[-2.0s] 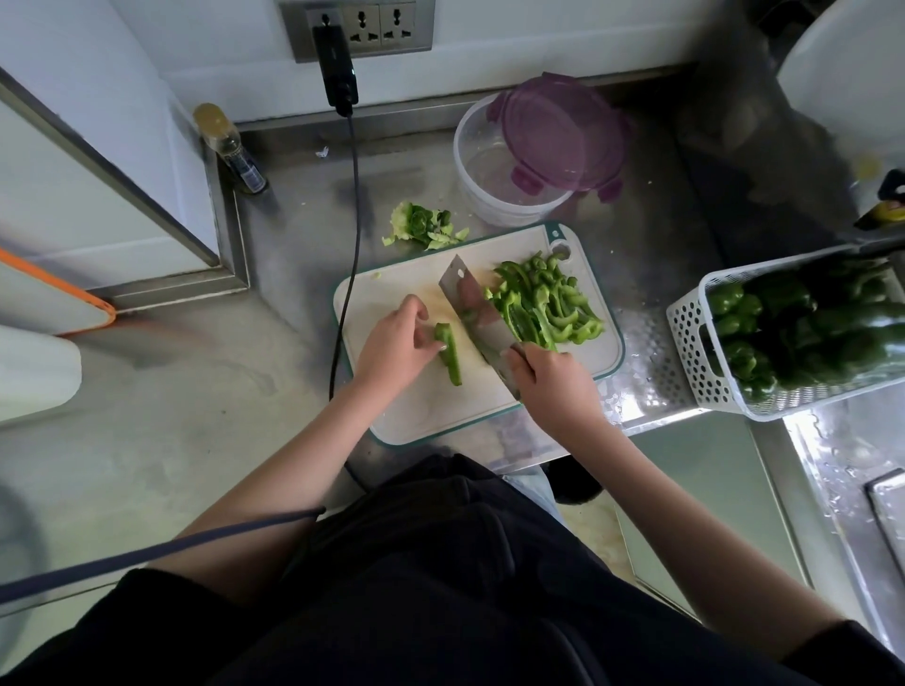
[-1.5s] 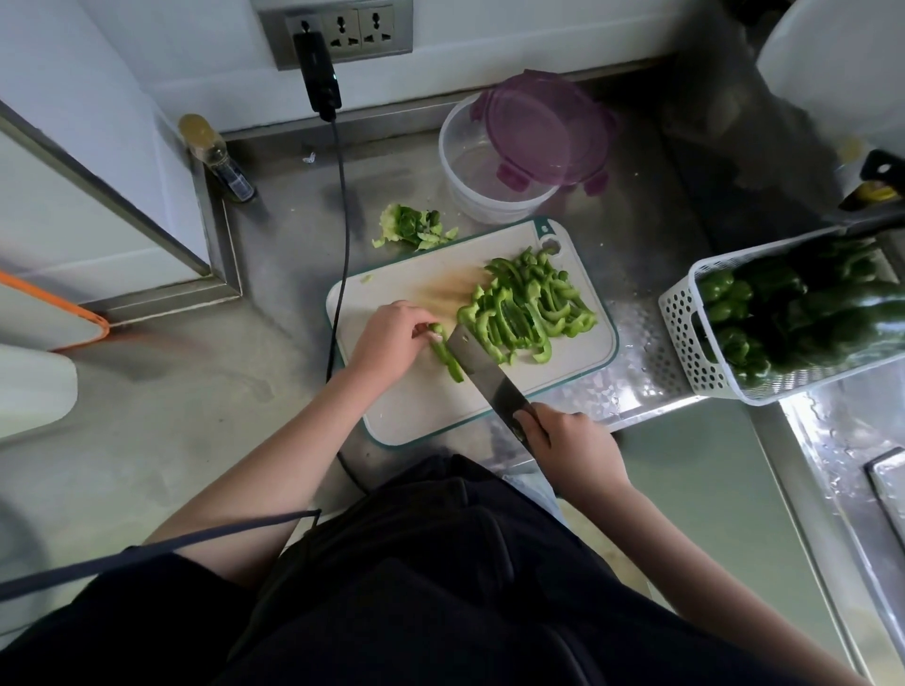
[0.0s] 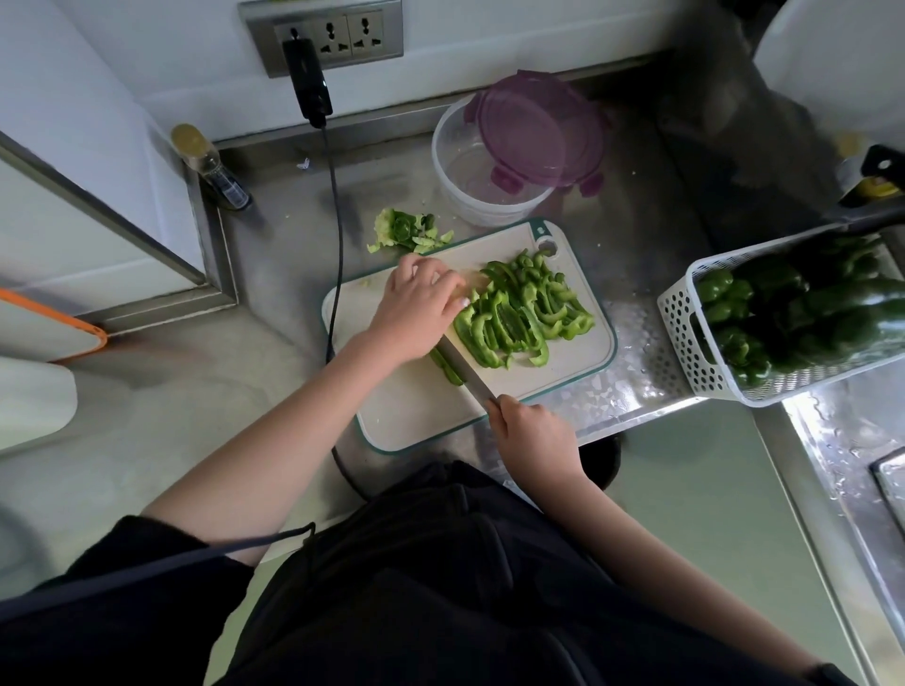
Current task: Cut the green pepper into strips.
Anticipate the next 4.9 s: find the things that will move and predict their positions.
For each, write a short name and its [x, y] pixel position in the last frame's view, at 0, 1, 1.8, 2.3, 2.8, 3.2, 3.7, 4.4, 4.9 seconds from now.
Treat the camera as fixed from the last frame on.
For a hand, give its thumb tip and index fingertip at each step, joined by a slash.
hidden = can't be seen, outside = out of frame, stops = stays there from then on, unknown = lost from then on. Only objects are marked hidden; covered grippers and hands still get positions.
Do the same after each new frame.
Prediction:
steel cleaver with black handle: [467, 368] [470, 362] [468, 360] [492, 354] [461, 312] [450, 289] [413, 285] [419, 329] [415, 329]
green pepper piece: [447, 366] [443, 358] [432, 348] [430, 354] [436, 378] [436, 375] [419, 363] stops
left hand: [461, 295]/[454, 285] [426, 316]/[434, 311] [437, 355]/[431, 345] [435, 363]/[424, 345] [428, 369]/[425, 383] [417, 363]/[414, 345] [388, 352]/[388, 339] [385, 300]/[374, 284] [381, 302]/[374, 289]
right hand: [488, 398]/[506, 419] [501, 390]/[514, 412] [495, 390]/[509, 415] [518, 384]/[533, 420] [477, 345]/[477, 377] [466, 332]/[476, 366] [439, 327]/[450, 353] [452, 361]/[468, 372] [448, 362]/[463, 371]

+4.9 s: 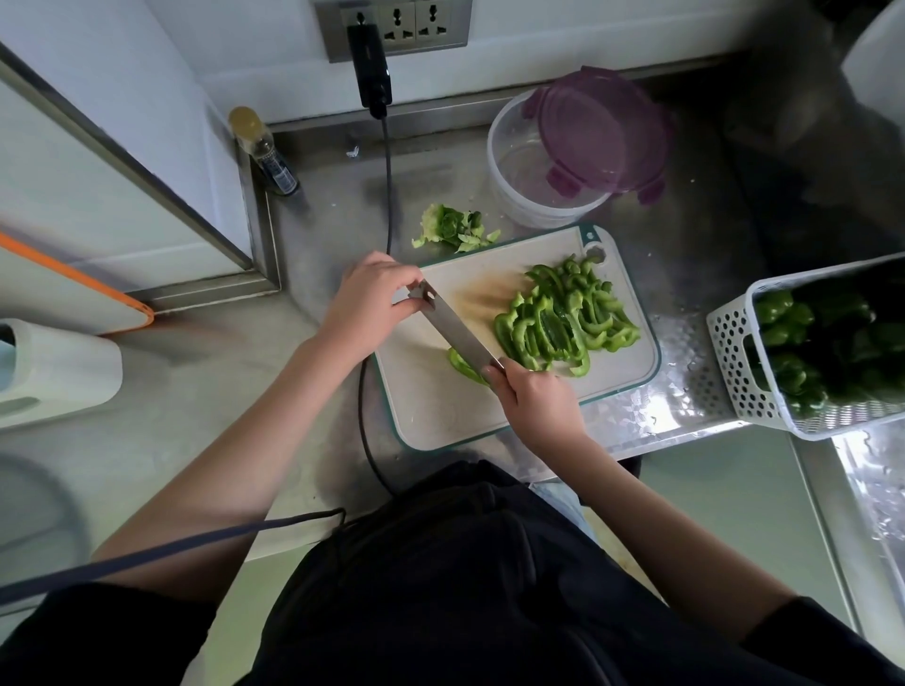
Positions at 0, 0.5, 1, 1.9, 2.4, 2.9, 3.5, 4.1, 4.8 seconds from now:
steel cleaver with black handle: [458, 331] [448, 330] [442, 333] [518, 318] [528, 329] [505, 315] [457, 340] stops
green pepper piece: [465, 368] [465, 368] [465, 368] [471, 379] [484, 389] [473, 389] [460, 374] [453, 336] [561, 299]
left hand: [425, 300]/[419, 286] [416, 308]/[412, 297] [407, 323]/[399, 310] [477, 376]/[462, 342] [482, 356]/[480, 350] [477, 357]/[477, 349] [458, 342]/[449, 338] [455, 326]/[454, 324] [552, 313]/[547, 320]
right hand: [489, 367]/[502, 376] [482, 362]/[500, 381] [477, 353]/[500, 371] [543, 338]/[563, 373] [503, 365]/[528, 387] [486, 368]/[518, 377] [483, 324]/[477, 333] [514, 316]/[514, 317] [553, 289]/[558, 283]

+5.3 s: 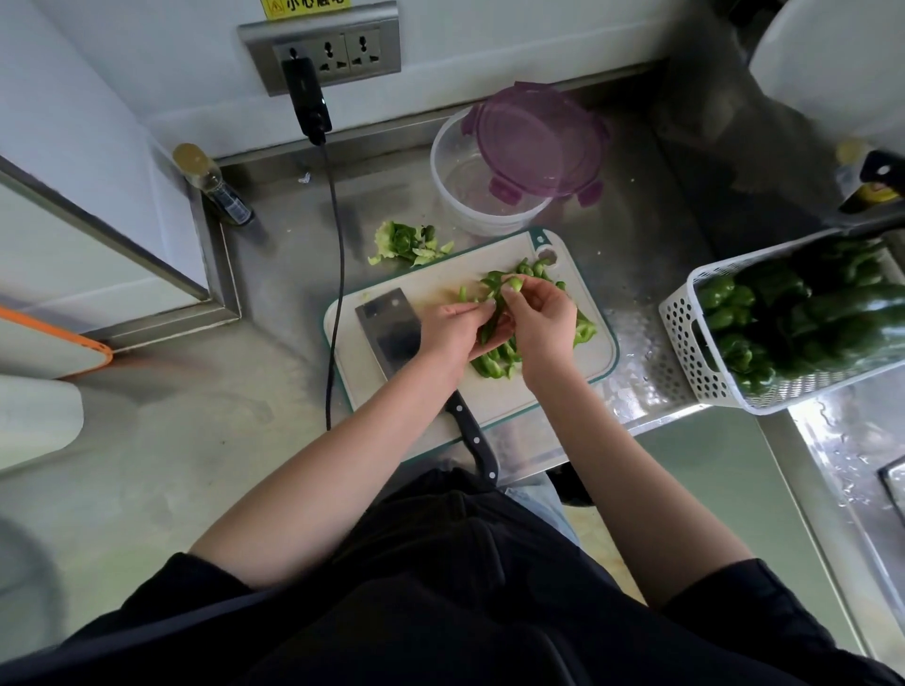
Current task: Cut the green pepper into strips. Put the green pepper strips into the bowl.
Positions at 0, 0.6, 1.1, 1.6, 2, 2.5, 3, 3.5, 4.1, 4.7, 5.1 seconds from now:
steel cleaver with black handle: [400, 348] [400, 348] [400, 348] [400, 348] [400, 348] [400, 348] [408, 359] [616, 260] [562, 295] [395, 342] [309, 367]
white cutting board with teal rim: [471, 344] [471, 344] [471, 344] [471, 344] [471, 344] [471, 344] [476, 342] [473, 343] [419, 369] [410, 373] [410, 373]
black power cable: [335, 334] [335, 334] [335, 334] [335, 334] [335, 334] [335, 334] [335, 334] [335, 334] [335, 334] [335, 334] [256, 429]
green pepper piece: [498, 306] [503, 305] [492, 324] [487, 330] hidden hidden hidden hidden hidden hidden hidden
bunch of green pepper strips: [509, 345] [509, 345] [509, 345] [509, 345] [527, 307] [466, 347] stops
left hand: [497, 308]/[500, 309] [498, 312]/[510, 323] [492, 322]/[502, 326] [490, 318]/[491, 307] [485, 347]/[476, 298] [408, 359]/[421, 343] [379, 415]/[336, 413] [380, 397]/[336, 387] [360, 428]/[318, 405] [381, 363]/[382, 406] [320, 460]/[346, 481]
right hand: [507, 289]/[508, 288] [513, 298]/[508, 286] [519, 311]/[494, 297] [533, 304]/[536, 287] [510, 334]/[507, 318] [474, 360]/[457, 339] [475, 398]/[462, 332] [617, 332]/[621, 335] [566, 366]/[575, 371] [443, 399]/[454, 393] [365, 422]/[376, 422]

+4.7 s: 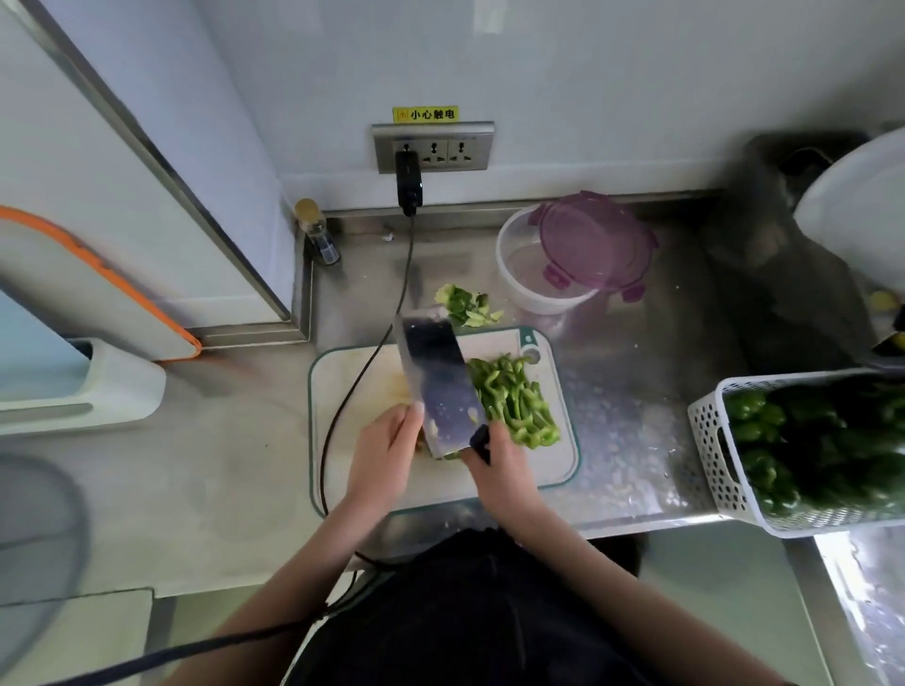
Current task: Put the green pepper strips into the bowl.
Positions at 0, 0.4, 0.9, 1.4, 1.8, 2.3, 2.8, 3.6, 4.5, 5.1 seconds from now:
steel cleaver with black handle: [441, 386] [378, 393] [402, 406] [404, 397] [394, 377] [391, 375] [389, 373] [360, 397] [355, 421] [355, 421]
purple plastic lid: [595, 243] [595, 243] [595, 243] [595, 243] [595, 243] [595, 243] [595, 243] [595, 243] [595, 237] [645, 290]
black power cable: [349, 393] [331, 435] [267, 432] [216, 386] [216, 301] [280, 414] [116, 185] [236, 370] [293, 387] [293, 387]
left hand: [422, 403]/[413, 442] [346, 481]/[364, 506] [295, 478]/[278, 432] [208, 388]/[179, 373] [189, 307]/[180, 284] [237, 538]/[218, 554] [51, 209]/[110, 249] [305, 397]/[311, 388] [447, 339]/[451, 332] [385, 411]/[378, 374]
right hand: [468, 449]/[479, 445] [394, 455]/[403, 457] [429, 465]/[437, 466] [423, 456]/[433, 457] [410, 437]/[420, 440] [404, 433]/[414, 437] [401, 429]/[411, 431] [362, 450]/[382, 449] [624, 280]/[595, 230] [669, 296]/[633, 336]

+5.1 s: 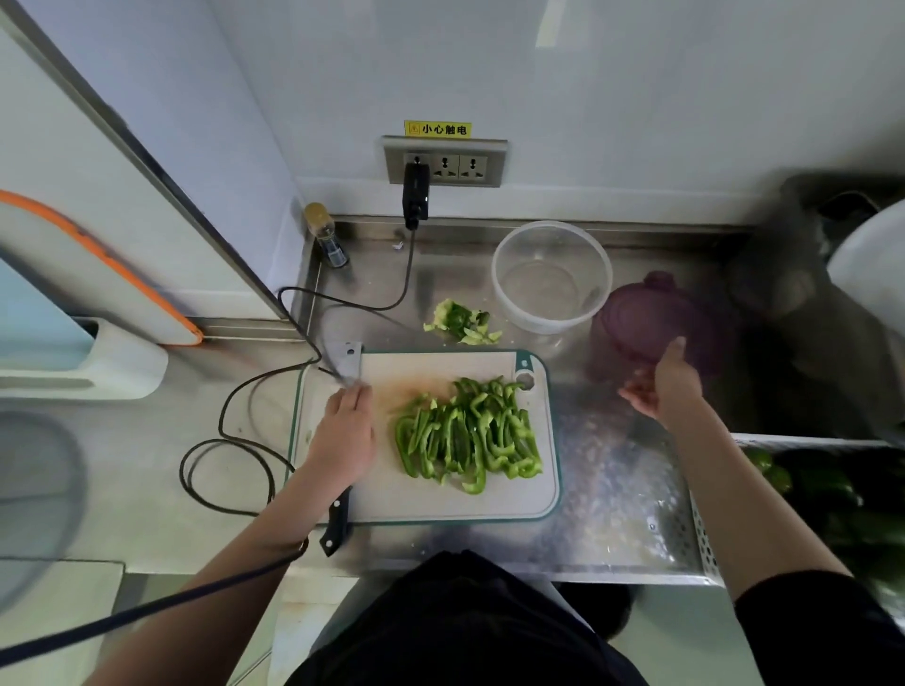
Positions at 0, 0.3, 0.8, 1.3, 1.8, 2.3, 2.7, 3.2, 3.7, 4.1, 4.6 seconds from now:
white cutting board with teal rim: [424, 436] [422, 436] [428, 471] stops
clear plastic bowl: [550, 277] [550, 277] [550, 277] [550, 277] [552, 267] [464, 516] [401, 683] [409, 684] [458, 669] stops
bunch of green pepper strips: [467, 433] [467, 433] [467, 433] [467, 433] [467, 433] [467, 433] [467, 433] [466, 452] [461, 475] [458, 472] [457, 481]
left hand: [366, 420]/[366, 381] [364, 454]/[376, 402] [371, 487]/[385, 430] [388, 471]/[395, 433] [390, 435]/[394, 420] [418, 547]/[421, 501] [361, 659]/[380, 598] [365, 662]/[387, 602] outside/[423, 660] [400, 685]/[418, 630] [409, 677]/[417, 655]
right hand: [675, 336]/[633, 373] [538, 487]/[541, 435] [540, 533]/[553, 480] [577, 483]/[594, 437] [574, 306]/[591, 291] [564, 471]/[545, 476] [412, 476]/[512, 421] [427, 496]/[461, 419] [485, 466]/[482, 420] [455, 504]/[453, 444] [442, 506]/[445, 448]

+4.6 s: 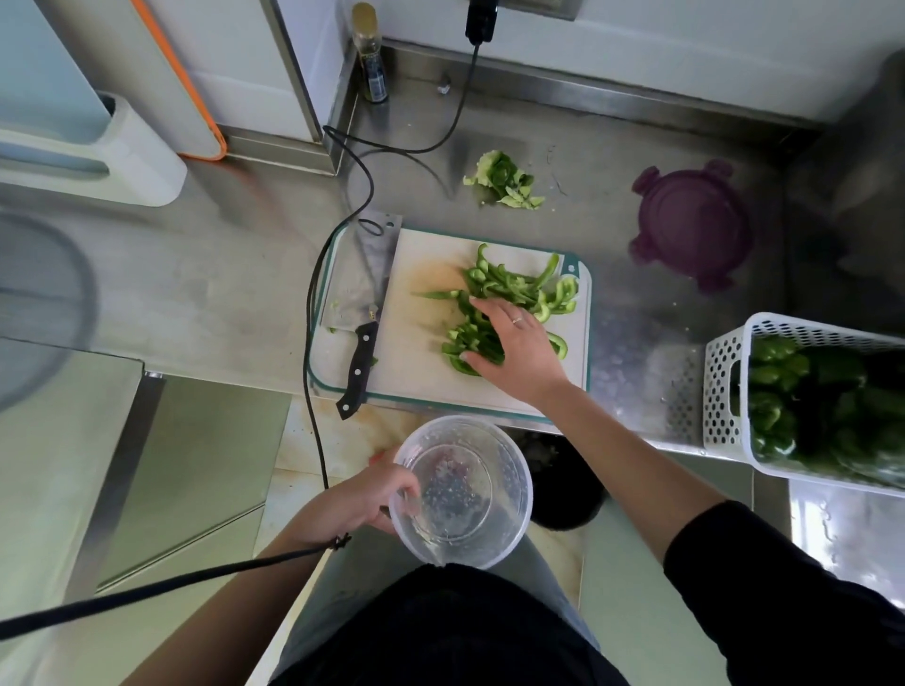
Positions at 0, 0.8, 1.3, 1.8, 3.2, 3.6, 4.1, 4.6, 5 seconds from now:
bunch of green pepper strips: [488, 322] [497, 337] [497, 337] [477, 361] [453, 458] [443, 467] [448, 472] [453, 476] [458, 477]
left hand: [416, 498]/[422, 484] [416, 475]/[420, 451] [415, 487]/[413, 455] [417, 484]/[413, 480] [417, 461]/[417, 457] [395, 470]/[410, 451] [399, 466]/[411, 431] [406, 474]/[426, 438] [408, 474]/[412, 478]
right hand: [465, 352]/[475, 299] [586, 297]/[576, 284] [520, 259]/[514, 251] [472, 370]/[468, 335] [453, 485]/[443, 476] [450, 477]/[436, 422] [483, 411]/[481, 365] [453, 325]/[433, 295] [494, 297]/[507, 245]

